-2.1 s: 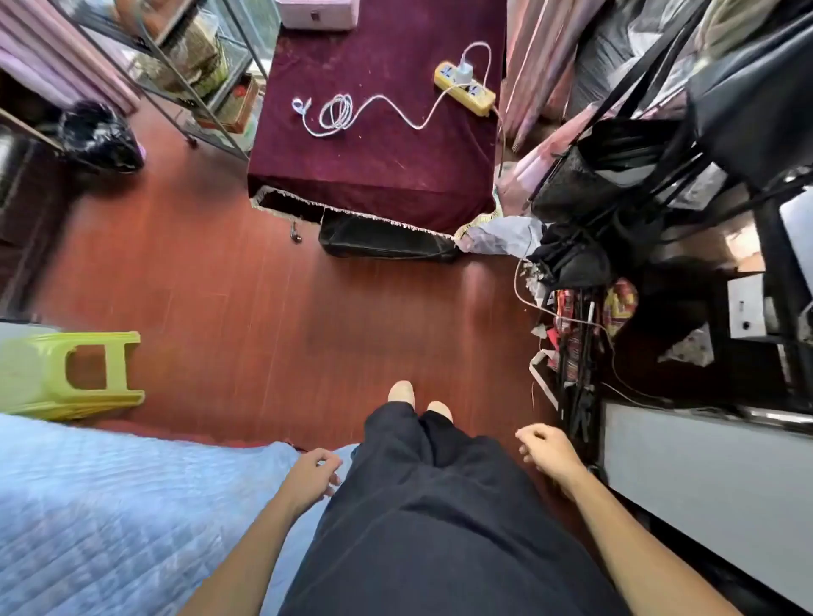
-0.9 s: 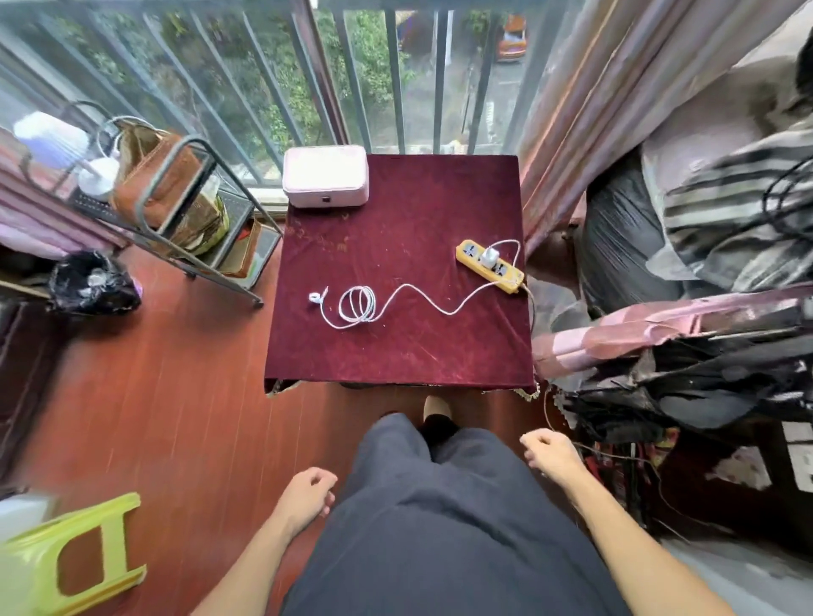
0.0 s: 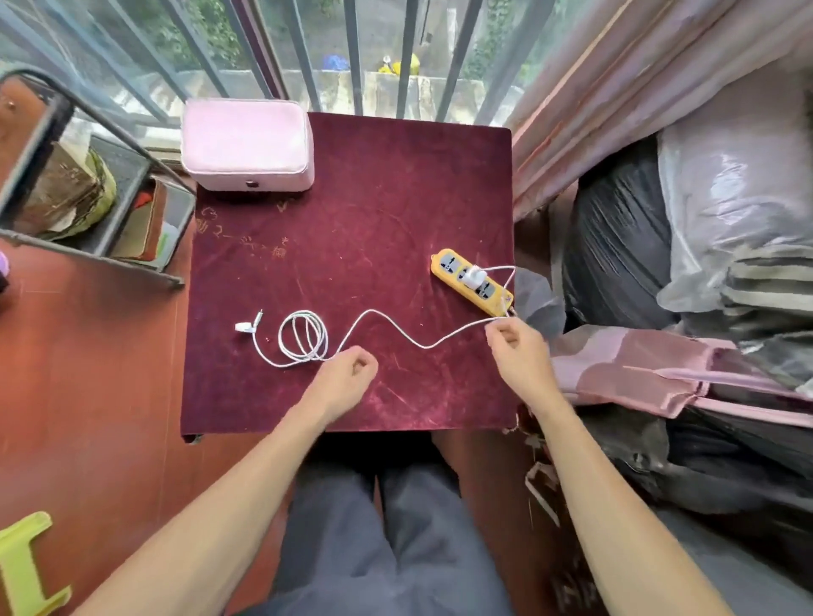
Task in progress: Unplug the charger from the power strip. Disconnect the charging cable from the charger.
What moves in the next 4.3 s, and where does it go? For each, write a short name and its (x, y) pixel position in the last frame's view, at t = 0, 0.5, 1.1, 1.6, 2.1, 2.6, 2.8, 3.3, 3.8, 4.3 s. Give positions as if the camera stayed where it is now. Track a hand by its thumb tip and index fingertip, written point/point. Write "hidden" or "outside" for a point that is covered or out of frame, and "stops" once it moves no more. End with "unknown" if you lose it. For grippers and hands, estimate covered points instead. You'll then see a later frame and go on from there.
white charger plug: (474, 278) (474, 278) (469, 275) (467, 280) (466, 279) (465, 279) (464, 278) (479, 289) (434, 439) (384, 545)
white charging cable: (324, 338) (324, 338) (324, 338) (324, 338) (324, 338) (324, 338) (324, 338) (324, 338) (311, 358) (303, 394)
left hand: (376, 367)/(379, 374) (449, 285)/(442, 246) (457, 288)/(445, 245) (455, 287)/(445, 247) (457, 285)/(444, 247) (457, 285)/(445, 247) (457, 285)/(445, 247) (439, 285)/(428, 248) (373, 439)/(386, 439) (403, 564)/(403, 513)
right hand: (490, 328)/(484, 332) (466, 259)/(468, 263) (457, 281)/(479, 263) (455, 289)/(477, 269) (455, 287)/(480, 271) (457, 286)/(481, 272) (461, 285)/(480, 275) (465, 299)/(493, 295) (419, 471)/(420, 420) outside/(419, 516)

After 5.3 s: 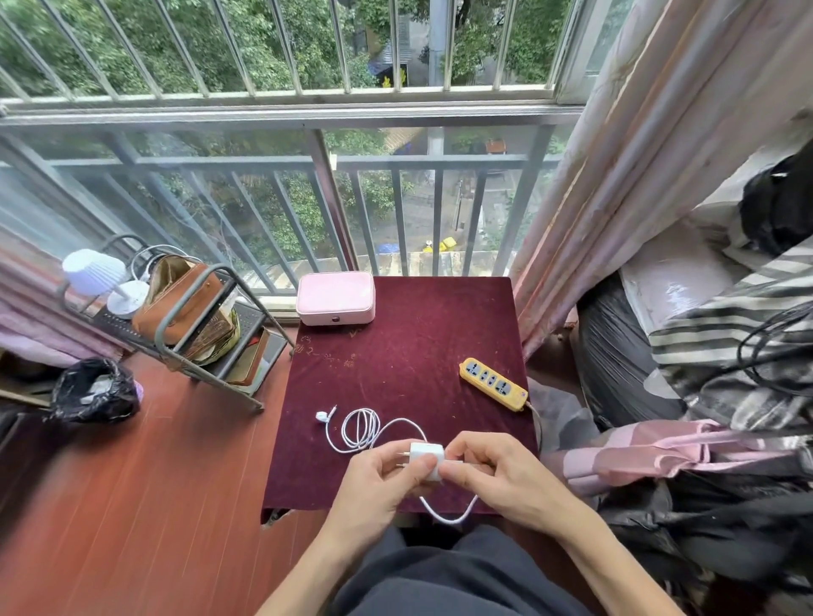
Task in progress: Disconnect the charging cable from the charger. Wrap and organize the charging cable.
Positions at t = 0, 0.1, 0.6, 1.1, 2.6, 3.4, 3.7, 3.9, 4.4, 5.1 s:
white charger plug: (427, 458) (425, 457) (361, 445) (321, 470) (303, 499) stops
white charging cable: (377, 431) (377, 431) (385, 429) (370, 428) (395, 392) (430, 384) (418, 354) (414, 350) (421, 345) (451, 314)
left hand: (430, 458)/(440, 453) (429, 456)/(441, 452) (368, 457)/(367, 448) (331, 474)/(319, 480) (397, 349)/(441, 338) (294, 233)/(342, 205) (314, 230)/(362, 207) (308, 223)/(351, 204) (318, 208)/(352, 168) (417, 305)/(436, 361)
right hand: (440, 466)/(451, 478) (438, 463)/(448, 477) (478, 437)/(468, 436) (498, 427)/(492, 424) (438, 391)/(442, 366) (428, 412)/(414, 418) (426, 404)/(409, 381) (426, 404)/(401, 362) (426, 385)/(413, 381) (454, 333)/(445, 322)

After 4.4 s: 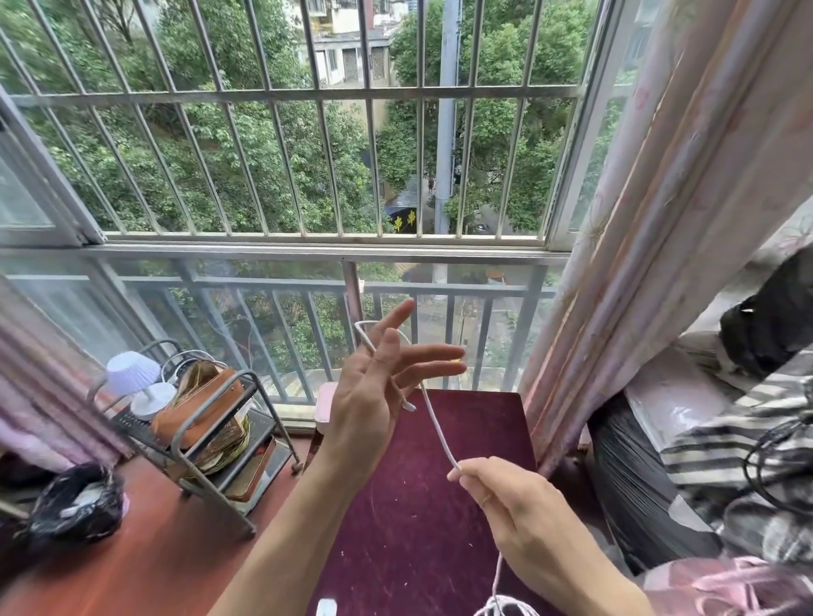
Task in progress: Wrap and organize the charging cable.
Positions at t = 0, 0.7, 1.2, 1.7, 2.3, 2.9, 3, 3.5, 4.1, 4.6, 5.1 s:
white charging cable: (447, 451) (479, 422) (488, 436) (484, 508) (446, 498) (464, 486) (465, 487) (466, 470) (438, 476) (439, 483) (462, 472)
left hand: (391, 332)/(412, 305) (455, 409)/(470, 460) (537, 468)/(474, 505) (473, 391)/(504, 404) (444, 398)/(469, 396) (489, 423)/(538, 478) (477, 414)/(538, 478) (472, 402)/(461, 458) (436, 389)/(461, 393) (460, 418)/(485, 425) (476, 414)/(529, 485)
right hand: (463, 481)/(450, 478) (492, 428)/(484, 420) (488, 392)/(469, 364) (455, 438)/(443, 442) (460, 509)/(437, 501) (478, 425)/(474, 416) (479, 421)/(469, 406) (473, 397)/(458, 407) (444, 539)/(424, 522) (481, 528)/(466, 521) (481, 415)/(480, 406)

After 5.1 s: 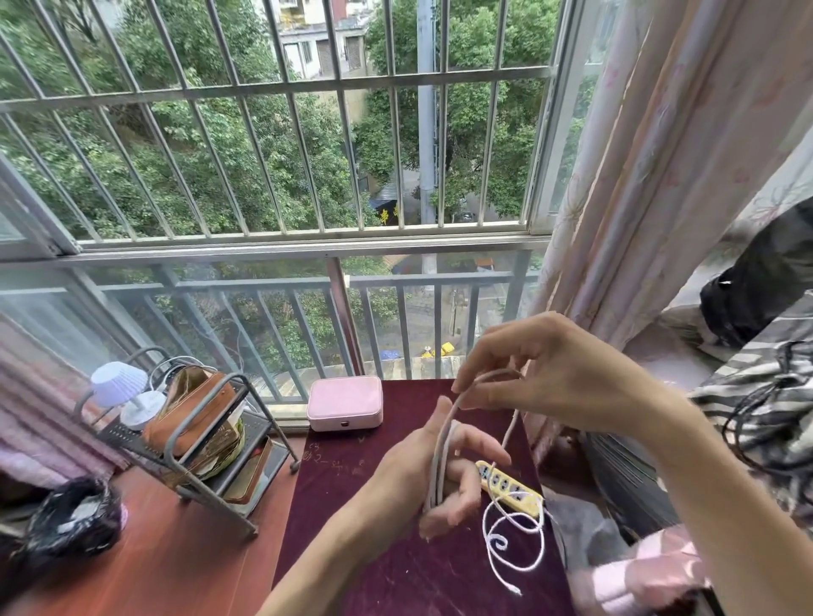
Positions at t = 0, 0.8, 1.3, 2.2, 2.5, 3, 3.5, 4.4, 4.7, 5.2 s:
white charging cable: (442, 457) (453, 466) (426, 449) (455, 462) (445, 452) (444, 461) (419, 432) (417, 453) (432, 443) (426, 431)
left hand: (454, 400)/(510, 465) (469, 391)/(501, 421) (416, 353)/(446, 369) (473, 414)/(497, 478) (451, 389)/(510, 470) (462, 400)/(473, 449) (429, 368)/(452, 382) (453, 418)/(480, 440) (435, 388)/(499, 451) (432, 387)/(456, 442)
right hand: (458, 401)/(456, 392) (453, 413)/(431, 406) (429, 473)/(424, 489) (469, 437)/(470, 425) (459, 410)/(451, 404) (468, 399)/(449, 395) (439, 430)/(427, 451) (445, 440)/(438, 436) (442, 397)/(444, 387) (450, 387)/(443, 390)

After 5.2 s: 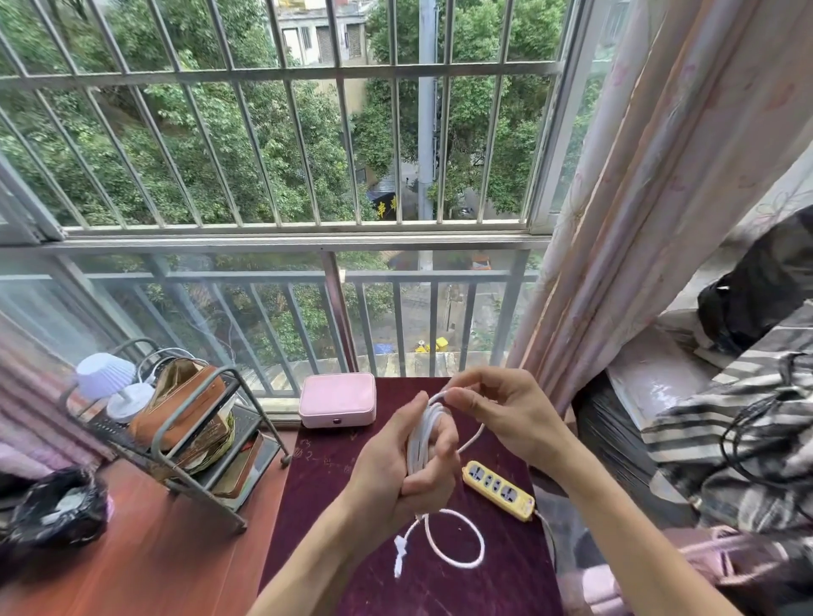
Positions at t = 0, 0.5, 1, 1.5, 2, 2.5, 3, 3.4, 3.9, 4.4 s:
white charging cable: (422, 442) (404, 415) (414, 449) (429, 467) (412, 454) (417, 449) (404, 449) (378, 462) (416, 494) (415, 472)
left hand: (429, 396)/(453, 456) (403, 366)/(423, 409) (435, 394)/(440, 452) (439, 417)/(436, 491) (420, 398)/(440, 445) (424, 389)/(461, 420) (404, 386)/(442, 404) (393, 388)/(421, 409) (430, 424)/(479, 493) (423, 430)/(437, 474)
right hand: (448, 395)/(441, 398) (430, 448)/(416, 476) (427, 496)/(435, 484) (443, 419)/(441, 421) (441, 418)/(420, 429) (416, 483)/(404, 512) (370, 486)/(358, 517) (410, 529)/(409, 528) (437, 453)/(439, 446) (442, 420)/(427, 415)

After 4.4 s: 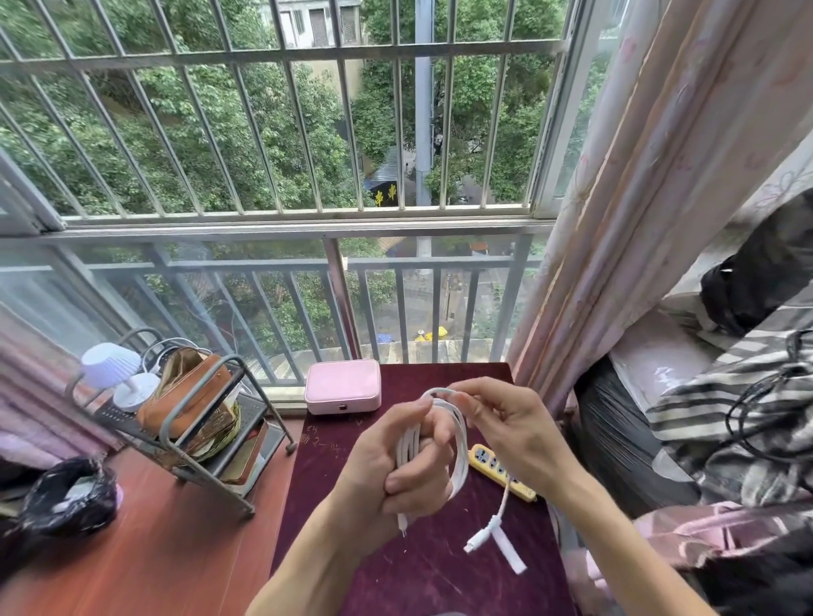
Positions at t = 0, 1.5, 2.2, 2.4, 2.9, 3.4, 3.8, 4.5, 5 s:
white charging cable: (432, 447) (432, 434) (439, 422) (443, 421) (459, 420) (479, 446) (483, 451) (470, 447) (467, 470)
left hand: (441, 405)/(457, 447) (399, 385)/(456, 408) (426, 380)/(472, 398) (428, 375)/(475, 382) (462, 385)/(484, 367) (469, 421)/(447, 406) (470, 404)/(487, 406) (448, 389)/(477, 391) (453, 418)/(485, 410)
right hand: (456, 398)/(441, 394) (448, 453)/(435, 443) (450, 432)/(453, 412) (451, 438)/(456, 406) (469, 426)/(458, 411) (473, 428)/(464, 421) (486, 430)/(474, 431) (497, 449)/(475, 400) (479, 422)/(468, 409)

